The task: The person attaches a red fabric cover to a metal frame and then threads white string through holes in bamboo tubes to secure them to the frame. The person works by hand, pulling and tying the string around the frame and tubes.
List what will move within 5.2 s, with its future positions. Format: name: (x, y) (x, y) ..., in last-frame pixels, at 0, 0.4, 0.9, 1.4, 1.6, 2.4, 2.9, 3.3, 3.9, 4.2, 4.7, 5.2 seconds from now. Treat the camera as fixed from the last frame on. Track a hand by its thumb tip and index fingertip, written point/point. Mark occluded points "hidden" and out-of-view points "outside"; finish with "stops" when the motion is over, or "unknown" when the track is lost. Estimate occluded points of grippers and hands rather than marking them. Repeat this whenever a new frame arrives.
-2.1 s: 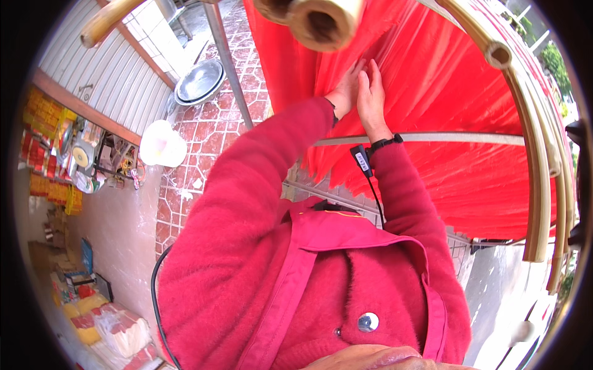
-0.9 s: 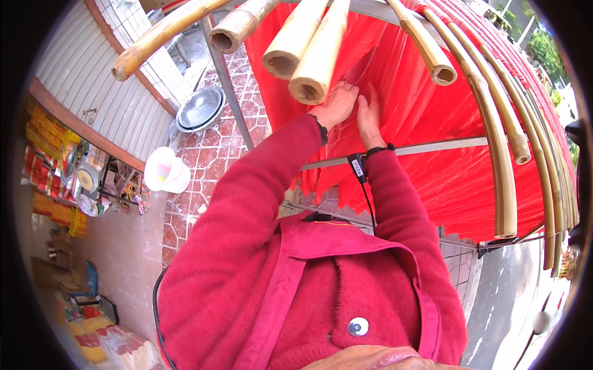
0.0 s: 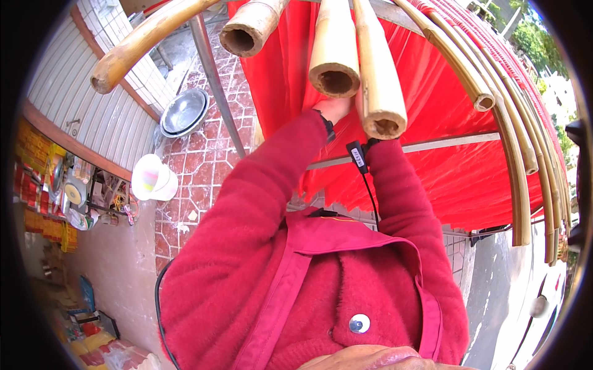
red fabric strands: (412, 92) (420, 105) (349, 113) (390, 77) (386, 60) (351, 39) (366, 81) (367, 70) (342, 122) (341, 114) (381, 69) (401, 97)
left hand: (347, 85)/(346, 76) (358, 95)/(356, 89) (320, 100)/(323, 92) (346, 99)/(352, 92) (355, 79)/(365, 71) (350, 24)/(350, 18) (327, 38)/(325, 36) (347, 64)/(348, 54) (346, 88)/(344, 64) (336, 83)/(329, 57) (379, 80)/(364, 44) (358, 54)/(351, 44)
right hand: (364, 76)/(370, 67) (357, 66)/(364, 59) (368, 71)/(383, 63) (354, 68)/(355, 62) (349, 58)/(355, 46) (371, 51)/(371, 32) (399, 71)/(397, 66) (387, 80)/(391, 70) (346, 66)/(358, 58) (376, 64)/(380, 64) (370, 82)/(369, 77) (399, 88)/(415, 68)

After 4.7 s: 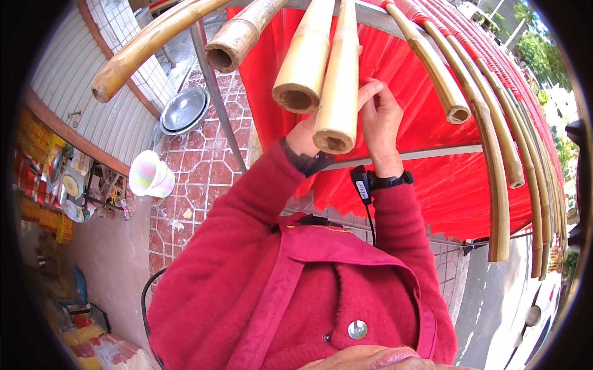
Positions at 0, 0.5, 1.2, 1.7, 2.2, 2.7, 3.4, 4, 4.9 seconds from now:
short bamboo pole: (430, 63) (430, 63) (412, 52) (400, 48) (380, 39) stops
long bamboo pole: (490, 148) (490, 148) (489, 138) (469, 136) (416, 127) stops
red fabric strands: (380, 74) (400, 105) (400, 105) (400, 105) (400, 105) (384, 98) (371, 128) (366, 126) (370, 122)
left hand: (378, 86)/(363, 47) (356, 57)/(350, 46) (423, 129)/(406, 24) (405, 113)/(396, 21) (396, 116)/(397, 84) (402, 134)/(405, 103) (353, 142)/(354, 146) (348, 146)/(344, 156) (348, 151)/(345, 146)
right hand: (368, 88)/(368, 82) (398, 95)/(417, 74) (476, 163)/(504, 106) (430, 127)/(492, 87) (403, 120)/(419, 96) (369, 141)/(371, 138) (365, 163)/(362, 161) stops

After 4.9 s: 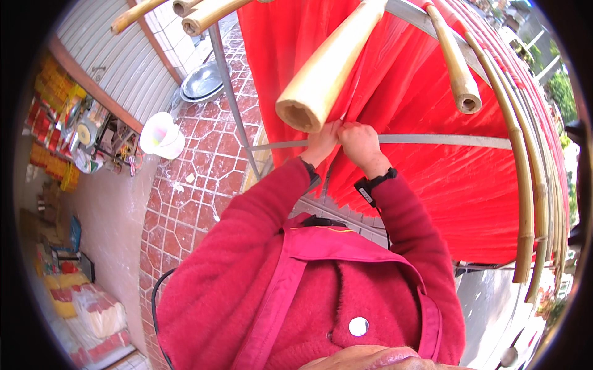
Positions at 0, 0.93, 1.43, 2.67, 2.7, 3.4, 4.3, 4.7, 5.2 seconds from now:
red fabric strands: (357, 97) (410, 93) (344, 84) (404, 57) (404, 57) (395, 63) (371, 73) (376, 87) (368, 81)
left hand: (337, 128)/(336, 124) (396, 59)/(394, 29) (363, 42)/(382, 40) (395, 51)/(390, 31) (399, 49)/(392, 27) (369, 21)/(380, 20) (378, 40)/(372, 17) (379, 62)/(381, 50) (364, 58)/(358, 41)
right hand: (348, 138)/(347, 137) (348, 139)/(346, 139) (366, 90)/(367, 84) (380, 64)/(389, 55) (380, 64)/(388, 55) (364, 52)/(375, 39) (392, 56)/(399, 40) (396, 46)/(385, 34) (395, 71)/(388, 64)

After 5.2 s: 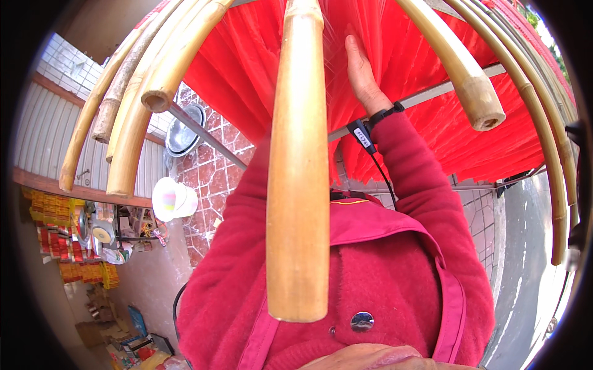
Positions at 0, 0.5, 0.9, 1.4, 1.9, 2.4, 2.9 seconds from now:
red fabric strands: (338, 74) (338, 77) (340, 75) (338, 74) (337, 77) (334, 84) (332, 88)
left hand: (321, 50)/(306, 34) (322, 54)/(311, 35) (323, 32)/(330, 26) (329, 28)/(311, 18) (324, 41)/(315, 23) (324, 65)/(321, 42) (320, 81)/(327, 63)
right hand: (358, 47)/(347, 40) (354, 48)/(348, 37) (344, 42)/(346, 28) (343, 44)/(349, 29) (342, 52)/(349, 32) (340, 60)/(346, 32) (340, 59)/(343, 37)

